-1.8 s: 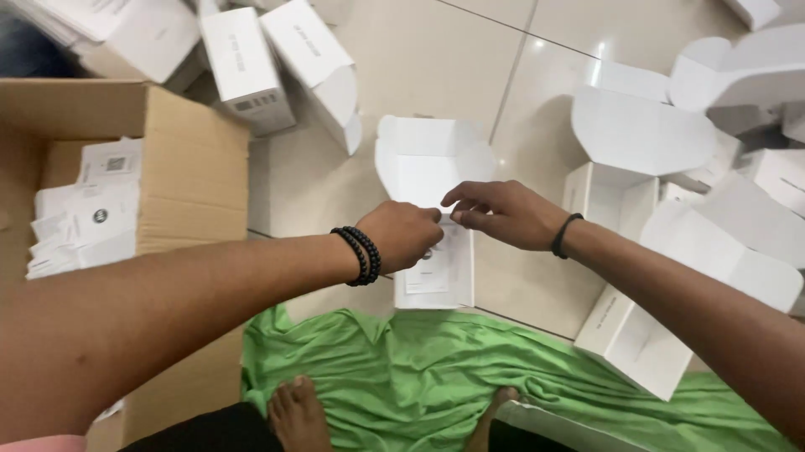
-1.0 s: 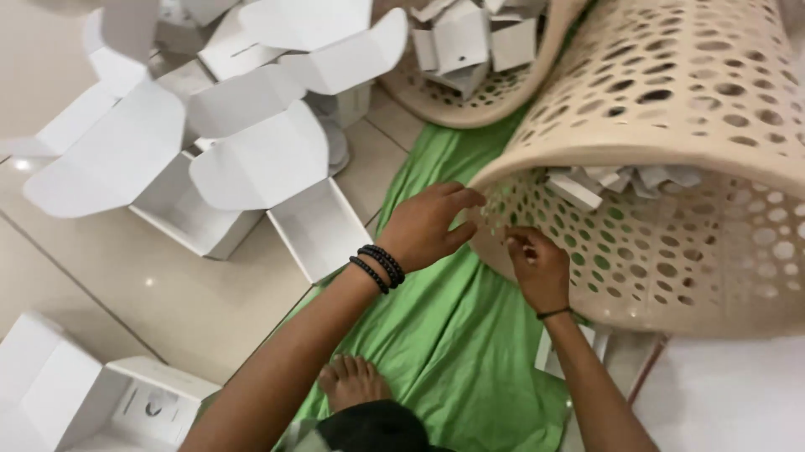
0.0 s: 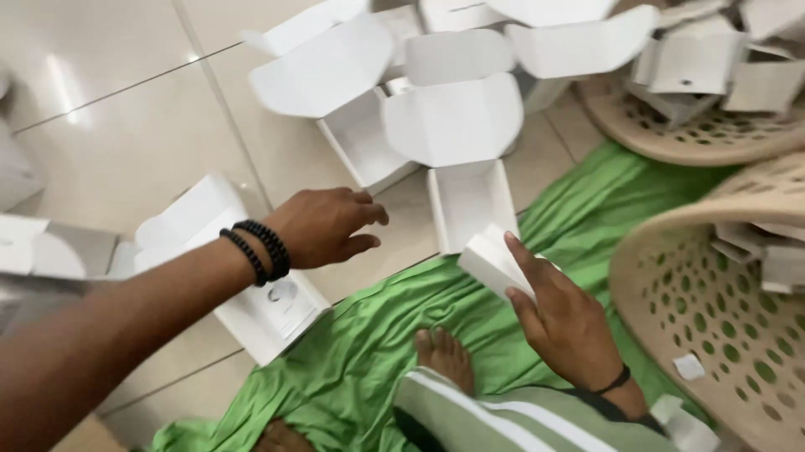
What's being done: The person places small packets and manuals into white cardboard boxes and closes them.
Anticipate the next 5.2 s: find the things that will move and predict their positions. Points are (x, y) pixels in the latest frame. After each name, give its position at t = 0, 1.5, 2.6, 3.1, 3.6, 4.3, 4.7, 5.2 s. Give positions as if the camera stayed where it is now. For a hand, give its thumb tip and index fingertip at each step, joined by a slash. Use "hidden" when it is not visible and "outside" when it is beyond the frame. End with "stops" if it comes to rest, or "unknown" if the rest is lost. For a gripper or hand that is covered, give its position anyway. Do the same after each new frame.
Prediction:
white cardboard box: (245, 286) (278, 254) (184, 259) (184, 259) (228, 236) (260, 225) (267, 231) (275, 239)
folded white cardboard tray insert: (497, 264) (330, 234) (171, 223) (225, 237) (266, 240) (288, 252) (298, 262) (301, 260)
left hand: (378, 242)/(383, 222) (311, 317)/(306, 289) (94, 347)/(106, 309) (189, 254)/(178, 228) (201, 261)/(198, 253) (253, 232)/(257, 228) (280, 231)/(275, 231) (487, 251)/(478, 238)
right hand: (517, 290)/(508, 244) (330, 261)/(333, 222) (127, 226)/(125, 164) (239, 194)/(238, 184) (268, 194)/(263, 192) (284, 229)/(281, 224) (305, 315)/(308, 303) (623, 158)/(639, 145)

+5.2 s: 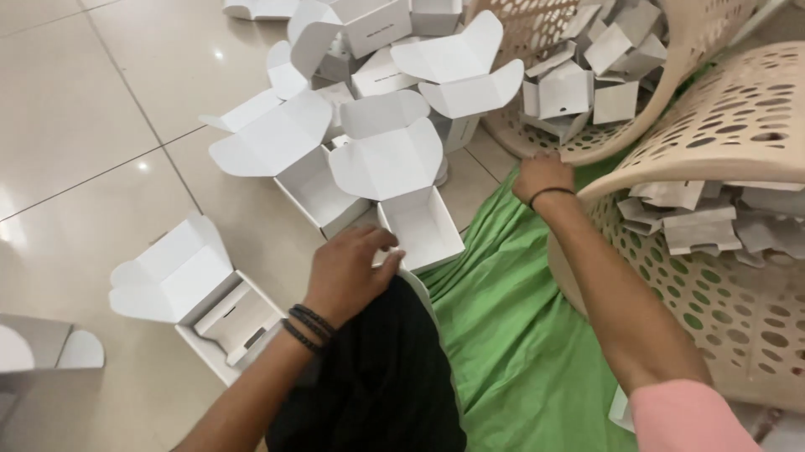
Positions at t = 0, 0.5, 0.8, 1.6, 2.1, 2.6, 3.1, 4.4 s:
white cardboard insert with round hole: (562, 93) (562, 93) (562, 93) (562, 93) (562, 93) (534, 140) (489, 147) (199, 301)
left hand: (400, 255)/(393, 248) (480, 255)/(471, 237) (471, 256)/(481, 231) (458, 243)/(459, 244) (469, 242)/(474, 234) (473, 243)/(477, 236) (439, 234)/(424, 202) (162, 328)/(111, 312)
right hand: (518, 180)/(528, 169) (542, 198)/(547, 167) (540, 189)/(542, 185) (566, 215)/(562, 214) (557, 232)/(552, 228) (544, 200)/(541, 187) (516, 161)/(518, 150) (227, 323)/(219, 307)

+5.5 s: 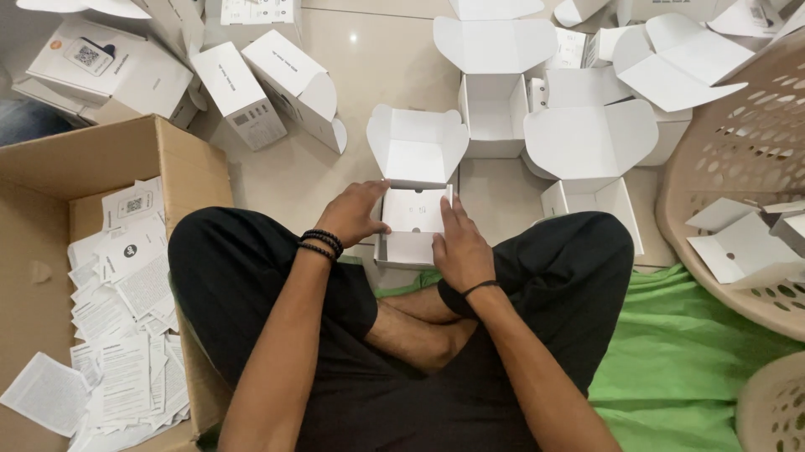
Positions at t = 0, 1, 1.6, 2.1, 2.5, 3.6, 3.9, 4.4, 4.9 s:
white cardboard box: (415, 207) (403, 211) (397, 214) (395, 211) (392, 207) (400, 180) (397, 180) (397, 196) (395, 196)
white cardboard insert with round hole: (414, 223) (416, 234) (408, 236) (411, 234) (406, 234) (399, 212) stops
left hand: (389, 231)/(386, 180) (418, 248)/(418, 193) (416, 238)/(423, 190) (438, 248)/(432, 196) (432, 252)/(425, 203) (368, 126)/(348, 127) (362, 149)/(361, 138) (376, 195)/(370, 176) (363, 196)/(363, 189)
right hand: (436, 237)/(448, 197) (437, 262)/(447, 204) (437, 261)/(446, 212) (436, 258)/(436, 229) (434, 253)/(436, 228) (453, 117)/(437, 123) (449, 107)/(432, 123) (498, 141)/(448, 141) (441, 175)/(436, 151)

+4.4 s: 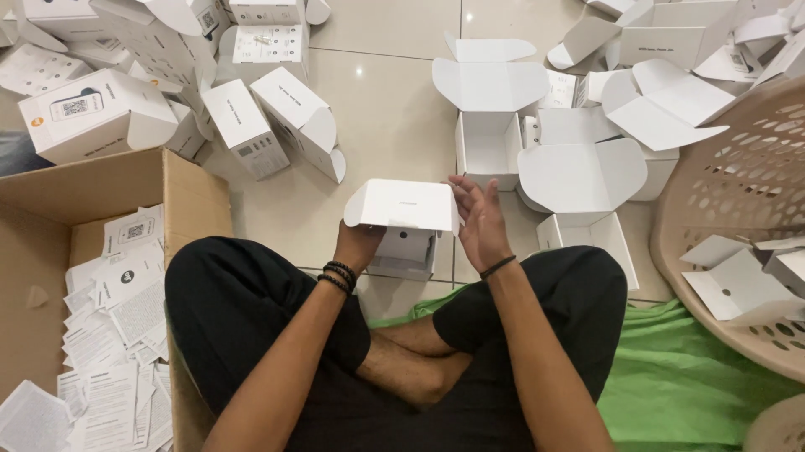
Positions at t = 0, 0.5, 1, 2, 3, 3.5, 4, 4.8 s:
white cardboard box: (401, 229) (401, 229) (403, 234) (425, 214) (418, 191) outside hidden hidden
white cardboard box: (489, 128) (489, 128) (489, 128) (489, 128) (489, 128) (489, 128) (515, 112) (471, 157)
left hand: (381, 227)/(376, 209) (369, 228)/(369, 221) (337, 190)/(337, 175) (381, 218)/(378, 210) (401, 186)/(389, 162) outside (527, 142)/(532, 106) (448, 195)/(443, 155)
right hand: (496, 181)/(450, 179) (443, 211)/(439, 188) (425, 231)/(438, 193) (463, 209)/(469, 185) (428, 197)/(444, 172) outside (524, 145)/(532, 128) (548, 194)/(554, 184)

